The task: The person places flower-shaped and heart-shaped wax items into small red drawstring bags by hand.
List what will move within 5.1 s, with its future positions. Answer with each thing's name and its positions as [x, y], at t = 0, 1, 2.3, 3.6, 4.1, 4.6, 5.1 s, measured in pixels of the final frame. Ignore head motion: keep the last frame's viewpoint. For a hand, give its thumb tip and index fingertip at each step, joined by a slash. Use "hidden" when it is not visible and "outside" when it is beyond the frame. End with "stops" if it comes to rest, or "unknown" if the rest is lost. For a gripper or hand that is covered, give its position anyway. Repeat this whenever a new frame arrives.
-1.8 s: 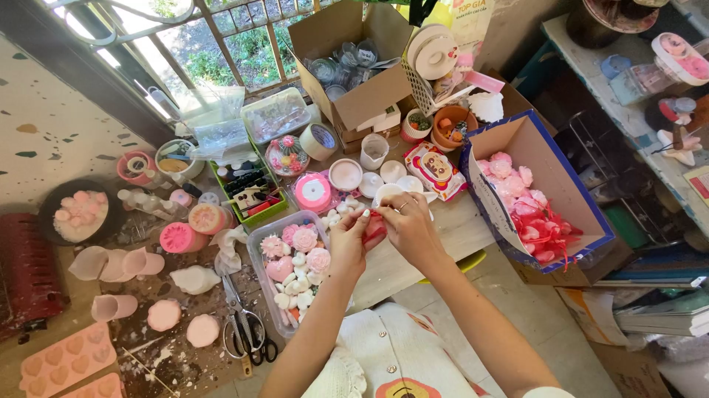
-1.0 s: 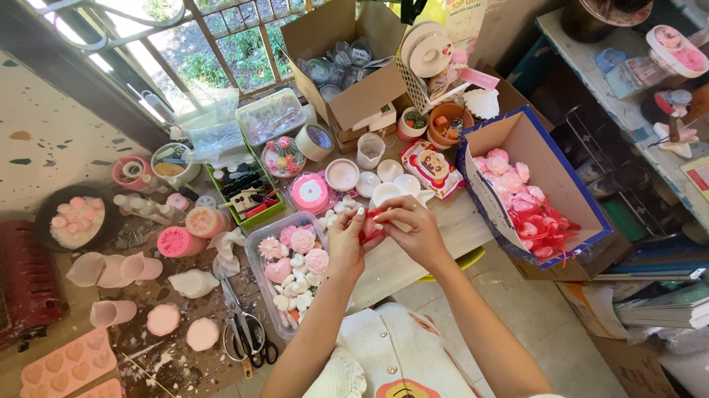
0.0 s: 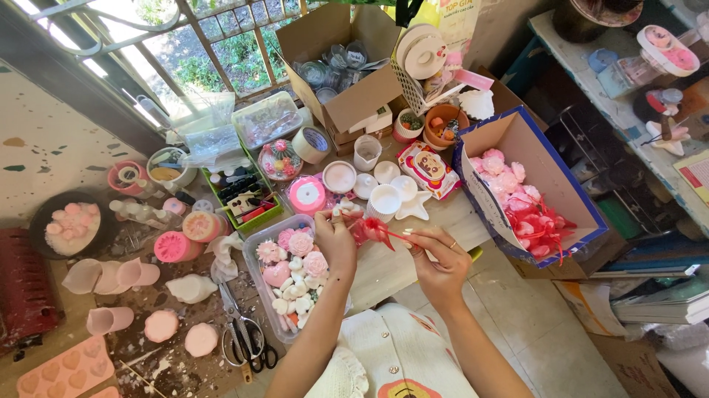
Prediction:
red organza drawstring bag: [369, 230] [419, 235] hidden hidden hidden hidden hidden
clear plastic packet of red bags: hidden hidden [364, 251] [384, 246] [379, 248] [387, 249] [367, 256]
left hand: [337, 208]/[341, 212] [366, 209]/[367, 210] [369, 279]/[348, 226] [378, 268]/[368, 234] [383, 269]/[366, 239] [388, 270]/[373, 249] [365, 278]/[351, 255]
right hand: [406, 242]/[409, 235] [430, 235]/[429, 222] [384, 244]/[384, 242] [401, 241]/[401, 239] [395, 250]/[395, 244] [408, 237]/[413, 229] [423, 234]/[422, 229]

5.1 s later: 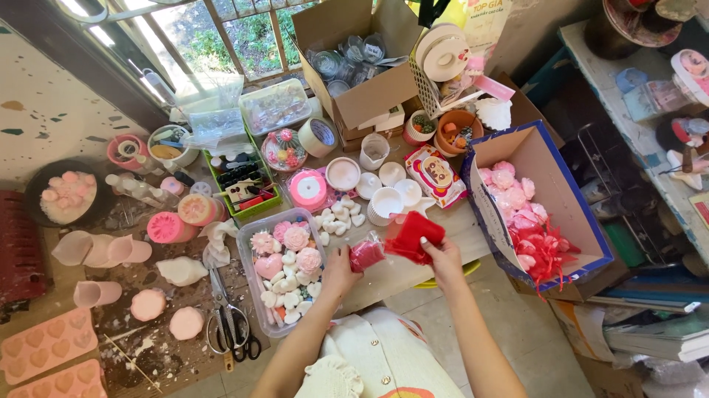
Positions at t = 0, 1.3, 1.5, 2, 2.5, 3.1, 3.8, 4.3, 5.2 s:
stack of flat red bags: [415, 238] [343, 220] stops
red organza drawstring bag: hidden [309, 243] [310, 251] [318, 258] [310, 265] [314, 257] [261, 262] [268, 265] [339, 241]
left hand: [361, 276]/[349, 251] [307, 237]/[308, 245] [323, 241]/[289, 226] [310, 245]/[307, 247] [304, 247]/[304, 249] [322, 273]/[284, 237] [278, 265]/[249, 252] [288, 268]/[251, 252] [357, 256]/[334, 225]
right hand: [424, 238]/[423, 233] [326, 261]/[316, 248] [333, 247]/[330, 239] [340, 239]/[341, 230] [330, 257]/[328, 250] [330, 258]/[330, 254] [316, 291]/[303, 276] [308, 279]/[314, 267] [348, 230]/[348, 224]

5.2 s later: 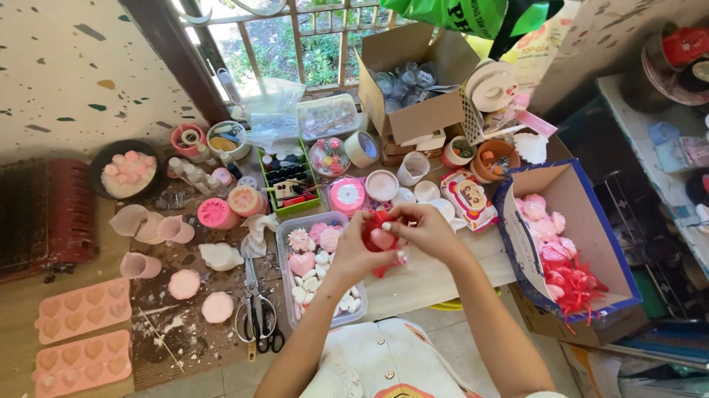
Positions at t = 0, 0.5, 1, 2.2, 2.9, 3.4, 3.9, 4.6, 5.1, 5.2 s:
red organza drawstring bag: [379, 237] [400, 228] [407, 231] [398, 237] [392, 241] [402, 242] [406, 241] [402, 231] stops
pink wax heart: [381, 238] [400, 230] [407, 235] [397, 238] [400, 241] [402, 242] hidden hidden hidden hidden
left hand: [395, 252]/[377, 221] [391, 218]/[388, 215] [389, 207]/[391, 217] [387, 219]/[385, 223] [397, 231]/[392, 226] [394, 222]/[399, 225] [402, 223]/[404, 223] [397, 217]/[400, 217] stops
right hand: [389, 228]/[388, 223] [429, 206]/[422, 201] [433, 215]/[427, 212] [404, 232]/[403, 230] [401, 227]/[401, 223] [412, 222]/[408, 219] [416, 222]/[417, 218] [407, 224]/[405, 210] stops

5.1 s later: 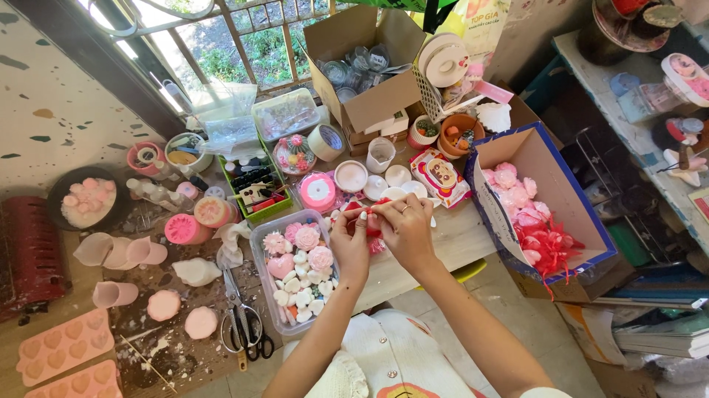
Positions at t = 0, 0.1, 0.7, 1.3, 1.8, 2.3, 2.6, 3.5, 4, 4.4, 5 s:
red organza drawstring bag: [371, 224] [372, 225] [375, 230] [373, 228] [367, 230] [366, 233] [387, 254] hidden hidden hidden hidden
pink wax heart: hidden hidden [374, 230] [371, 229] [366, 232] [366, 235] [385, 253] hidden hidden hidden hidden
left hand: [363, 214]/[366, 212] [362, 214]/[364, 213] [360, 213]/[363, 214] [356, 212]/[359, 212] [344, 208]/[346, 209] [337, 210]/[338, 214] [366, 220]/[365, 220] [287, 234]/[284, 230] [278, 263]/[279, 258] [296, 262]/[297, 256] [330, 227]/[331, 228]
right hand: [377, 218]/[374, 208] [376, 217]/[376, 208] [388, 226]/[379, 217] [389, 227]/[388, 219] [409, 226]/[410, 219] [415, 238]/[417, 233] [405, 251]/[408, 235] [407, 239]/[405, 231] [357, 235]/[351, 228] [357, 226]/[348, 215] [349, 216]/[346, 199]

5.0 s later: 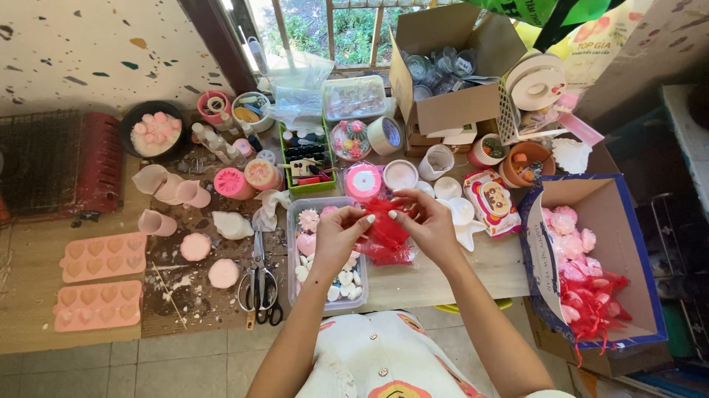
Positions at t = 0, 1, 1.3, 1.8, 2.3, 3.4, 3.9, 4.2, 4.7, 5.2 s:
red organza drawstring bag: [383, 222] [362, 215] [350, 230] [330, 235] [296, 242] [331, 233] [386, 244] [396, 243] [411, 236] [402, 237]
pink wax heart: hidden hidden hidden hidden hidden [336, 232] [386, 236] [395, 247] [405, 242] [399, 235]
left hand: [370, 218]/[370, 219] [358, 239]/[355, 239] [366, 244]/[338, 200] [334, 240]/[320, 224] [309, 247]/[286, 236] [341, 230]/[325, 225] [382, 227]/[385, 223] [395, 223]/[396, 222] [396, 205]/[400, 208] [379, 201]/[382, 208]
right hand: [393, 213]/[395, 195] [368, 228]/[367, 224] [371, 236]/[359, 235] [340, 234]/[336, 225] [339, 254]/[335, 236] [342, 237]/[349, 227] [397, 215]/[392, 223] [404, 230]/[402, 227] [440, 229]/[432, 228] [461, 235]/[452, 239]

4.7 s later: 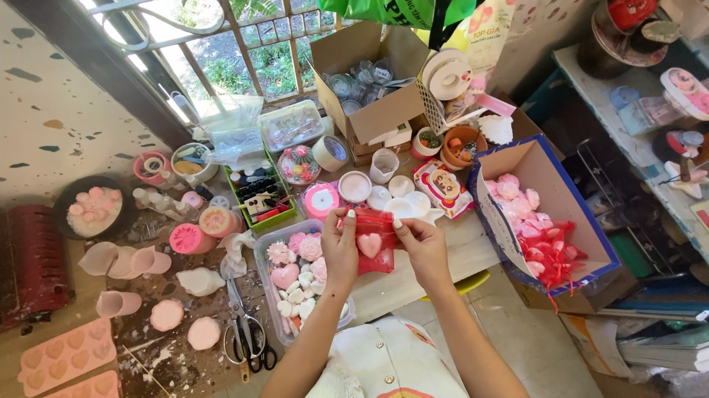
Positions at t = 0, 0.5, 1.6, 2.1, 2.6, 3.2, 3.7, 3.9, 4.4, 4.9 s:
red organza drawstring bag: [373, 238] [366, 241] [369, 245] [378, 253] [381, 250] [380, 247] [379, 245] [374, 242] [374, 242] [367, 243]
left hand: [351, 213]/[355, 215] [335, 214]/[340, 220] [362, 234]/[361, 224] [368, 226]/[370, 228] [375, 228]/[373, 226] [373, 222]/[372, 222] [369, 218]/[371, 219] [358, 214]/[362, 214] [354, 217]/[355, 218] [340, 220]/[341, 218]
right hand: [398, 223]/[391, 224] [418, 222]/[412, 229] [362, 229]/[364, 221] [379, 228]/[379, 223] [389, 235]/[384, 220] [392, 233]/[389, 229] [393, 235]/[391, 227] [405, 238]/[406, 228] [399, 253]/[399, 246] [409, 255]/[412, 252]

